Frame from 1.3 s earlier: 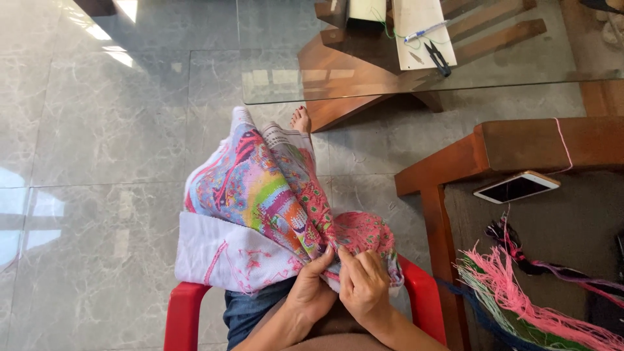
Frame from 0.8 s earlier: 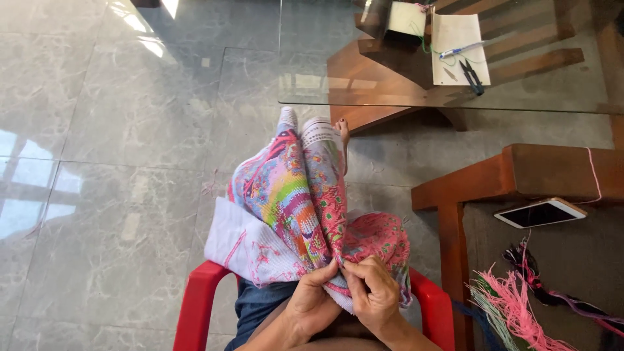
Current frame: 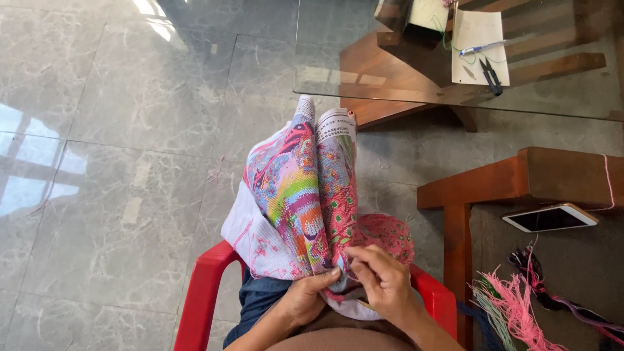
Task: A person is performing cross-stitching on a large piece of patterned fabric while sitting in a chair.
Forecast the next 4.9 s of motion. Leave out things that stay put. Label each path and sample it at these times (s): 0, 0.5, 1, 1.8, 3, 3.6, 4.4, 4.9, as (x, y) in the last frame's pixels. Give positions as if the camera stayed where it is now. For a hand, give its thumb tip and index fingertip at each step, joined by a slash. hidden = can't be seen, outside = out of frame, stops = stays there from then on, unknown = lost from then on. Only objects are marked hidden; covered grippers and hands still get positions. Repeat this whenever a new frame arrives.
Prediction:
needle with pink thread: (344, 250) (341, 233) (464, 114) (336, 261) (341, 260) (341, 258) (341, 259) (336, 256)
left hand: (339, 271)/(353, 259) (337, 274)/(346, 260) (331, 267)/(343, 260) (331, 269)/(341, 263) (336, 269)/(343, 257) (338, 267)/(345, 256) (344, 277)/(352, 267) (322, 263)/(325, 253)
right hand: (353, 267)/(348, 251) (343, 223)/(345, 233) (523, 89)/(522, 94) (346, 265)/(340, 260) (356, 262)/(356, 277) (345, 259)/(346, 265) (344, 273)/(338, 262) (331, 266)/(327, 261)

